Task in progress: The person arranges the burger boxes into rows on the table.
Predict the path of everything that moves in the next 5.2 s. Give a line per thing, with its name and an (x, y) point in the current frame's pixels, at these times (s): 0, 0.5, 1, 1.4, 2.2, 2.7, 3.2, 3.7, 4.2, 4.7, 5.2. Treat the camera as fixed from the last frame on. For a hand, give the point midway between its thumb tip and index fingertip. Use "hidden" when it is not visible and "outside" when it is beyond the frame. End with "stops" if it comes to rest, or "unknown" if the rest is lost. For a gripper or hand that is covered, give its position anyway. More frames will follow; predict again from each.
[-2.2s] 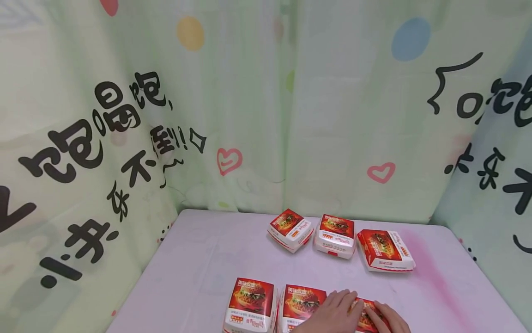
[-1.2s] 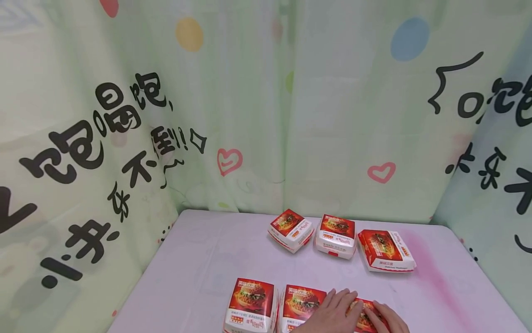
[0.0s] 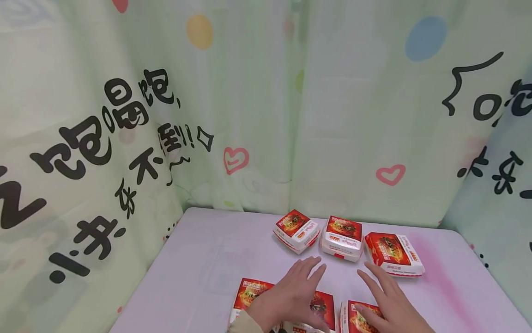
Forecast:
left hand: (335, 292) (316, 271) (302, 252) (300, 243) (300, 234) (300, 235) (300, 237) (300, 238) (298, 234) (297, 236) (297, 240)
right hand: (359, 286) (345, 268) (332, 256) (322, 244) (314, 238) (314, 240) (315, 242) (311, 242) (306, 239) stops

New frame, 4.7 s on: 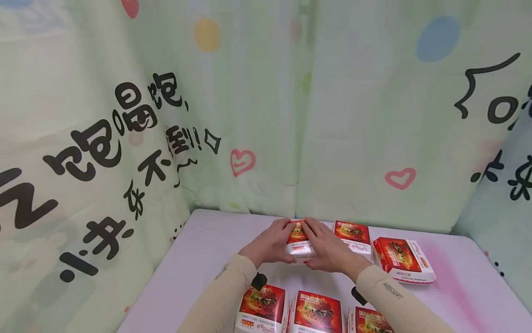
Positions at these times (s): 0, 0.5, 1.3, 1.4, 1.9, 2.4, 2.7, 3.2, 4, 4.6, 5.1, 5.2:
red and white burger box: (299, 240) (300, 244) (297, 252) (295, 252) (290, 258) (284, 260) (281, 261) (278, 260) stops
left hand: (304, 240) (304, 243) (301, 250) (300, 250) (295, 256) (289, 259) (285, 260) (277, 264) (291, 247) (309, 239) (324, 238) (327, 238)
right hand: (309, 242) (311, 245) (304, 251) (304, 252) (300, 256) (292, 259) (288, 262) (293, 265) (325, 250) (339, 245) (351, 245) (354, 245)

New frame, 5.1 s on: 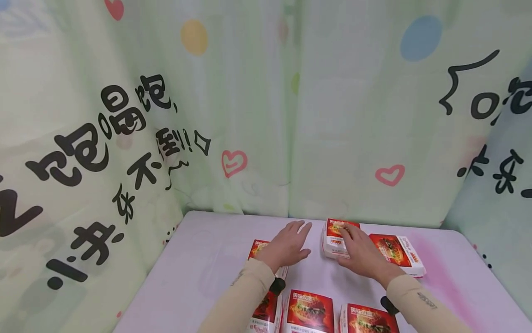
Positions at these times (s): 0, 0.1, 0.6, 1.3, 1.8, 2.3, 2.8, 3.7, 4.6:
red and white burger box: (342, 239) (341, 238) (341, 239) (341, 240) (339, 244) (339, 247) (335, 250) (330, 260) (324, 259)
left hand: (316, 236) (318, 236) (331, 237) (339, 245) (336, 253) (336, 252) (333, 256) (330, 261) (324, 260)
right hand: (343, 243) (346, 242) (351, 242) (347, 245) (346, 249) (344, 252) (344, 254) (333, 262) (327, 260)

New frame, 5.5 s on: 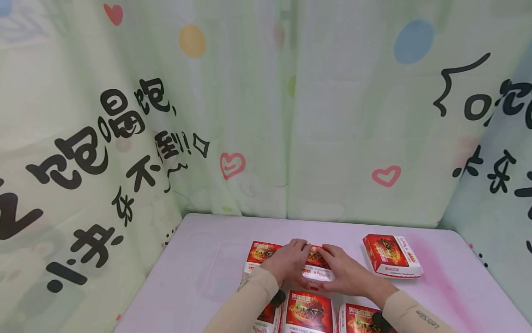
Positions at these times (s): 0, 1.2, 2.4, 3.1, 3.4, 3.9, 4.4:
left hand: (318, 265) (318, 268) (332, 253) (354, 247) (368, 250) (384, 261) (382, 264)
right hand: (323, 265) (320, 266) (357, 250) (382, 253) (388, 254) (394, 257) (391, 261)

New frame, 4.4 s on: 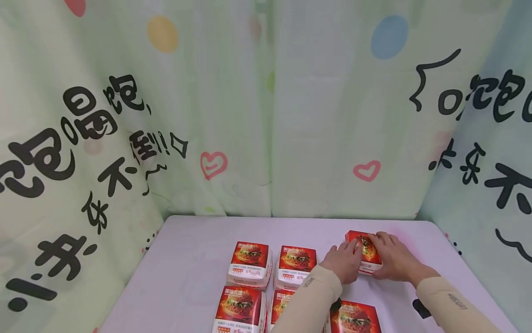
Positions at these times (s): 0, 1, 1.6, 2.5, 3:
red and white burger box: (366, 252) (355, 260) (355, 261) (351, 261) hidden
left hand: (364, 258) (354, 264) (357, 263) (356, 259) unknown
right hand: (373, 254) (368, 260) (367, 260) (358, 261) unknown

